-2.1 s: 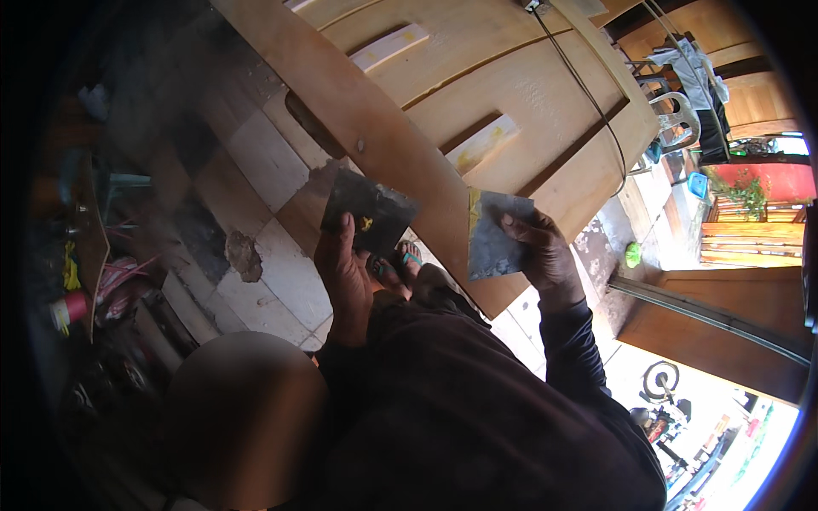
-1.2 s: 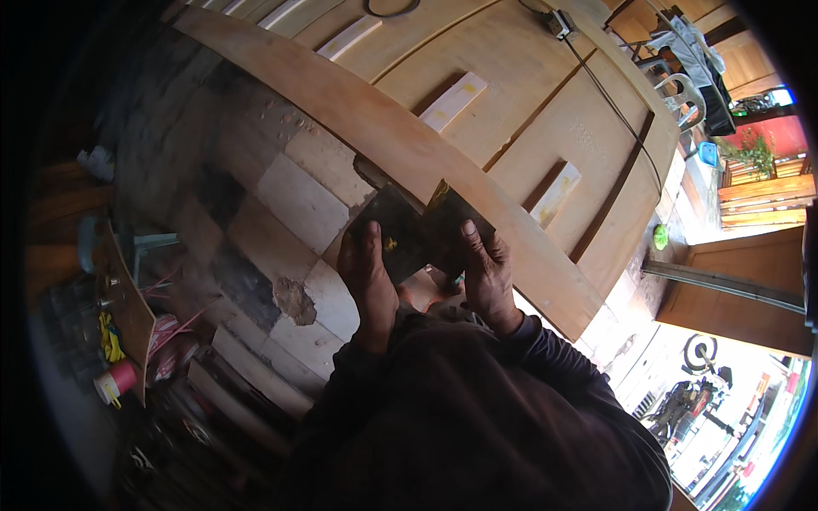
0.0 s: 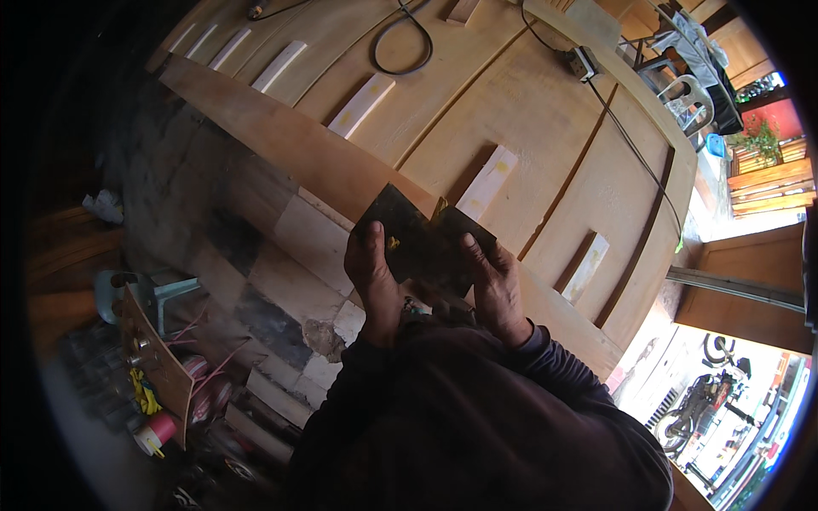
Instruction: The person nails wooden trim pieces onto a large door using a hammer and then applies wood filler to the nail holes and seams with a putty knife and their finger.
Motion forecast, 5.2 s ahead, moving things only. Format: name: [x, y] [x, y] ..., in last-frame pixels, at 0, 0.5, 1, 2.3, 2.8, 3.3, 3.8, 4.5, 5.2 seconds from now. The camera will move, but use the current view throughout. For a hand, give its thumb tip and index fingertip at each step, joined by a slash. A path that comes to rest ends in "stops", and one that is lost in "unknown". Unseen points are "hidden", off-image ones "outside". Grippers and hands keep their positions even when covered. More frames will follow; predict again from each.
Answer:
square metal plate with yellow filler blob: [394, 230] [396, 194] [352, 171] [236, 121] [252, 80] [257, 74] [256, 66] [273, 53] [279, 56]
flat metal putty scraper with yellow-stained edge: [459, 247] [448, 239] [481, 233] [404, 209] [316, 156] [277, 68] [279, 54] [310, 40] [308, 46]
left hand: [371, 222]/[379, 217] [380, 183]/[385, 182] [335, 153]/[343, 150] [217, 111]/[231, 107] [238, 66]/[251, 67] [246, 63]/[253, 64] [249, 54]/[257, 57] [267, 41]/[273, 46] [277, 40]/[278, 53]
right hand: [467, 240]/[452, 237] [452, 237]/[450, 230] [491, 214]/[484, 208] [399, 215]/[389, 201] [307, 157]/[314, 143] [280, 78]/[273, 64] [286, 58]/[272, 54] [306, 45]/[304, 45] [308, 51]/[298, 51]

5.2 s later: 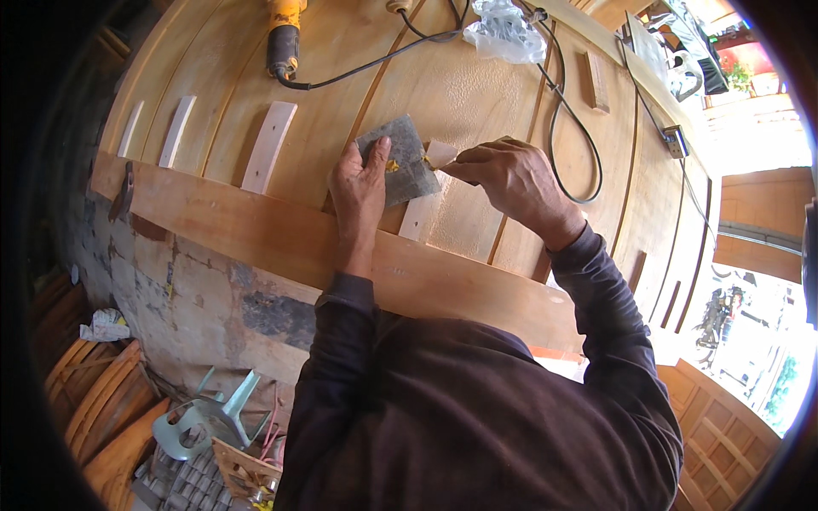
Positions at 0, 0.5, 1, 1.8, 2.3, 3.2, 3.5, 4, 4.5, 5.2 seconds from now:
square metal plate with yellow filler blob: [396, 162] [396, 161] [386, 159] [384, 159] [373, 156] [372, 152] [372, 154] [371, 152] [366, 153] [364, 154]
flat metal putty scraper with yellow-stained edge: [473, 161] [474, 149] [478, 150] [484, 198] [468, 173] [450, 189] [472, 172] [473, 159] [461, 178] [469, 169]
left hand: [386, 135]/[383, 152] [386, 137]/[382, 155] [369, 134]/[373, 153] [366, 136]/[372, 150] [353, 137]/[357, 141] [347, 135]/[356, 140] [346, 137]/[354, 141] [348, 135]/[352, 135] [340, 138]/[345, 134] [337, 137]/[341, 133]
right hand: [479, 172]/[454, 166] [467, 171]/[447, 161] [470, 176]/[455, 164] [468, 217]/[448, 185] [464, 183]/[450, 168] [458, 199]/[435, 179] [473, 189]/[450, 172] [471, 171]/[458, 160] [459, 187]/[441, 167] [473, 181]/[453, 164]

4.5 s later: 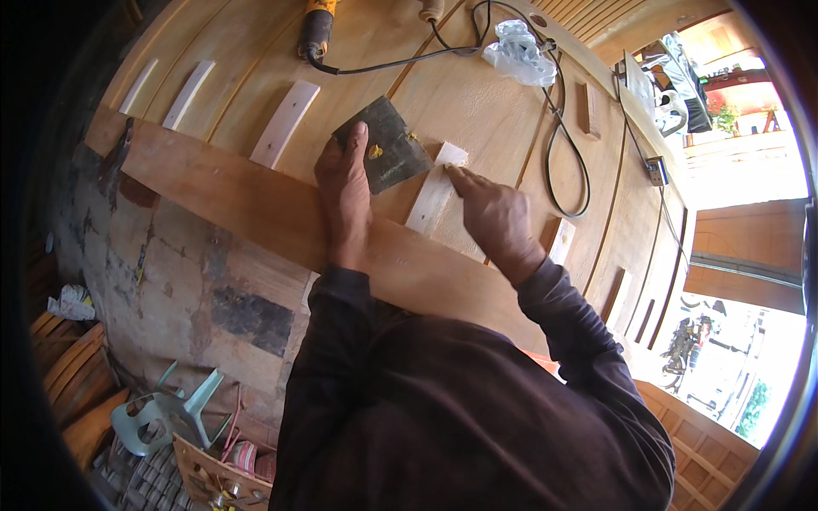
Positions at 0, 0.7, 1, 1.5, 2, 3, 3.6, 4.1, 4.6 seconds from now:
square metal plate with yellow filler blob: [382, 144] [382, 144] [381, 143] [380, 146] [385, 173] [349, 187] stops
flat metal putty scraper with yellow-stained edge: [468, 180] [474, 174] [458, 194] [463, 198] [482, 188] [456, 212] [457, 236] [463, 227] [452, 222]
left hand: [363, 124]/[363, 123] [362, 122]/[359, 121] [362, 122]/[362, 124] [354, 123]/[358, 122] [370, 150]/[373, 147] [329, 167]/[333, 171] stops
right hand: [465, 188]/[450, 167] [477, 185]/[459, 167] [464, 206]/[444, 184] [465, 210]/[443, 193] [470, 200]/[458, 185] [455, 224]/[435, 216] [435, 254]/[429, 217] [460, 239]/[440, 222] [460, 239]/[436, 222]

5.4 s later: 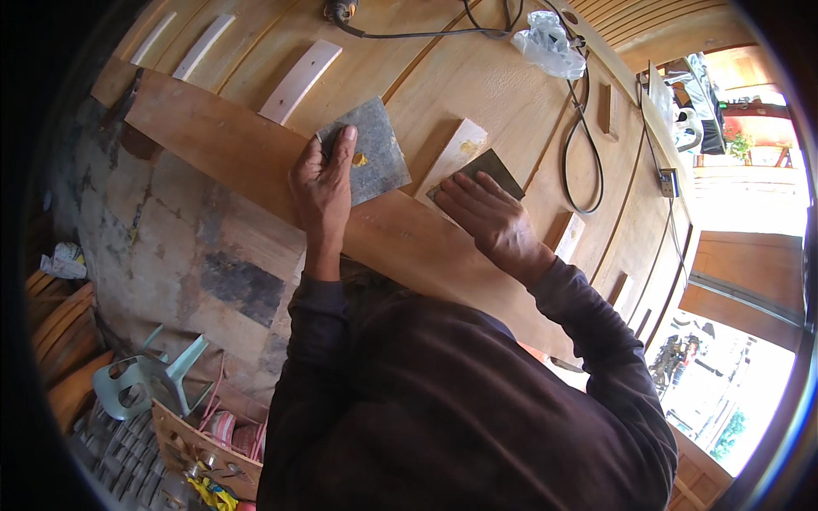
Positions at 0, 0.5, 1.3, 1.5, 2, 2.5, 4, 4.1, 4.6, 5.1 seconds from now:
square metal plate with yellow filler blob: [363, 152] [365, 151] [401, 171] [401, 170] [375, 154] [360, 152] [357, 148] [356, 148] [285, 159] [207, 116]
flat metal putty scraper with yellow-stained edge: [481, 187] [486, 192] [453, 179] [453, 178] [479, 186] [474, 206] [482, 211] [488, 214] [423, 172] [343, 70]
left hand: [347, 128]/[349, 137] [350, 127]/[353, 135] [385, 139]/[395, 152] [389, 143]/[397, 153] [353, 127]/[359, 142] [335, 127]/[345, 136] [330, 126]/[342, 130] [324, 127]/[334, 128] [246, 143]/[260, 136] [186, 106]/[196, 105]
right hand: [465, 220]/[442, 193] [484, 214]/[455, 194] [453, 204]/[425, 179] [448, 201]/[422, 180] [481, 205]/[454, 192] [461, 224]/[447, 192] [481, 226]/[464, 213] [481, 215]/[474, 195] [410, 157]/[406, 147] [341, 81]/[332, 63]

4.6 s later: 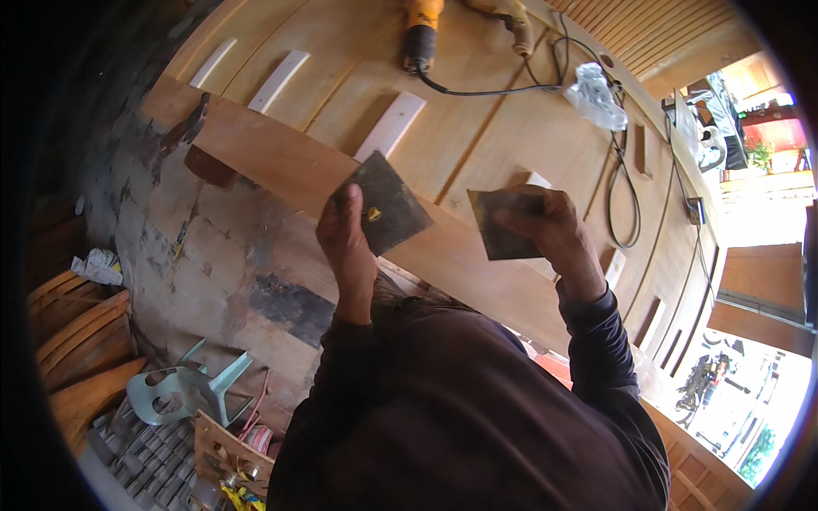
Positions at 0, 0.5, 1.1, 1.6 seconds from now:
square metal plate with yellow filler blob: [381, 204] [291, 154] [299, 157] [298, 154]
flat metal putty scraper with yellow-stained edge: [507, 224] [426, 124] [433, 146] [439, 127]
left hand: [346, 189]/[353, 180] [269, 143]/[277, 142] [277, 147]/[284, 163] [277, 145]/[286, 154]
right hand: [499, 212]/[491, 201] [425, 134]/[415, 116] [410, 155]/[411, 126] [435, 134]/[424, 121]

